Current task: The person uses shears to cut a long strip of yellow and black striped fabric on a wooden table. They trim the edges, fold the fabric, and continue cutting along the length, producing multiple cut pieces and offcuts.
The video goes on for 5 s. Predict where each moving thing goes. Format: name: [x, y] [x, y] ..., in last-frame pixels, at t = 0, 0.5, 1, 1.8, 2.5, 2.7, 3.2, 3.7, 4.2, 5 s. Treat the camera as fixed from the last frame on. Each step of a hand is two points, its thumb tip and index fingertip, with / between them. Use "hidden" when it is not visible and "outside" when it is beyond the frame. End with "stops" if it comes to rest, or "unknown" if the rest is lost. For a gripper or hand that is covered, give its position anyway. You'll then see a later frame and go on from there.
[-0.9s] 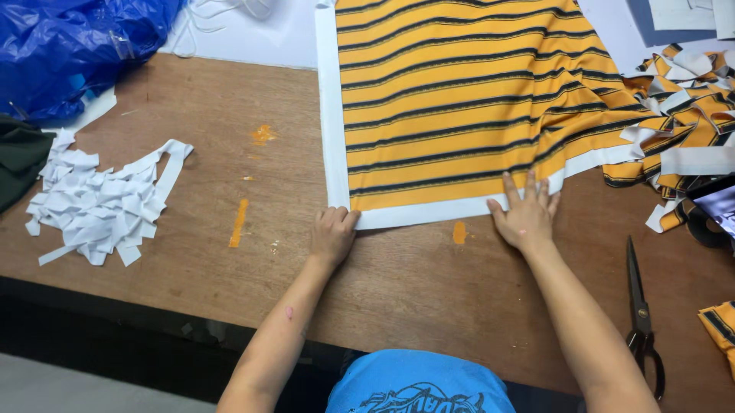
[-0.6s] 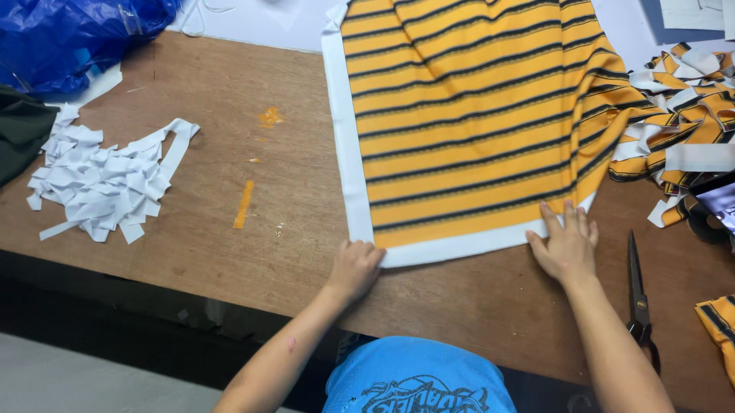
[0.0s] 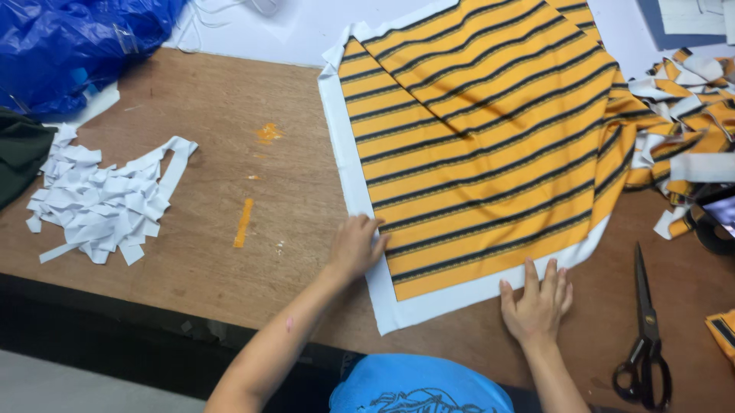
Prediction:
yellow and black striped fabric with white border: [477, 155] [491, 136] [492, 127] [477, 132] [475, 130] [479, 133] [480, 145] [470, 128] [469, 130] [438, 193]
black tailor's shears: [647, 330] [647, 330] [647, 330] [647, 330] [647, 330] [647, 330] [647, 330] [642, 323] [601, 373] [449, 361]
left hand: [386, 237]/[380, 220] [345, 54]/[336, 45] [331, 32]/[325, 21] [389, 235]/[374, 198] [408, 291]/[388, 249] [406, 291]/[388, 250] [392, 243]/[374, 207] [400, 305]/[390, 264] [404, 302]/[393, 265] [397, 297]/[381, 256]
right hand: [504, 282]/[530, 259] [456, 288]/[475, 274] [452, 298]/[472, 280] [445, 293]/[452, 265] [520, 251]/[540, 223] [523, 254]/[548, 227] [492, 310]/[508, 275] [644, 350]/[672, 338] [580, 401]/[593, 404] [438, 395]/[451, 403]

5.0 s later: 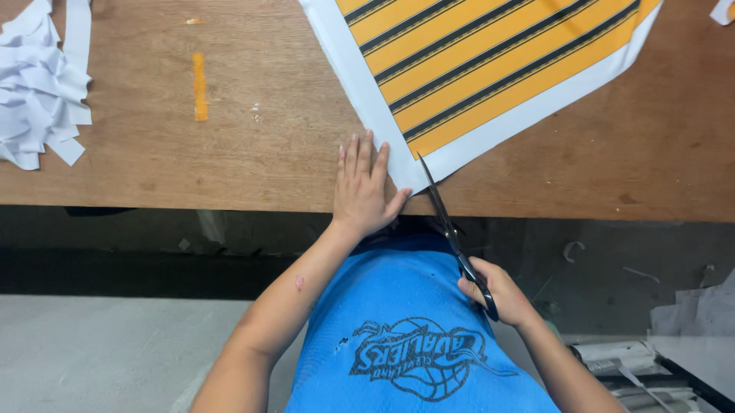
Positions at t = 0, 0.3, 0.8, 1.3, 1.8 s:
yellow and black striped fabric with white border: [459, 46] [453, 60] [456, 72] stops
black tailor's shears: [451, 233] [450, 238] [458, 242] [446, 215] [446, 214]
right hand: [456, 283]/[466, 285] [458, 287]/[472, 291] [466, 288]/[482, 295] [454, 258]/[463, 263] [452, 257]/[463, 265]

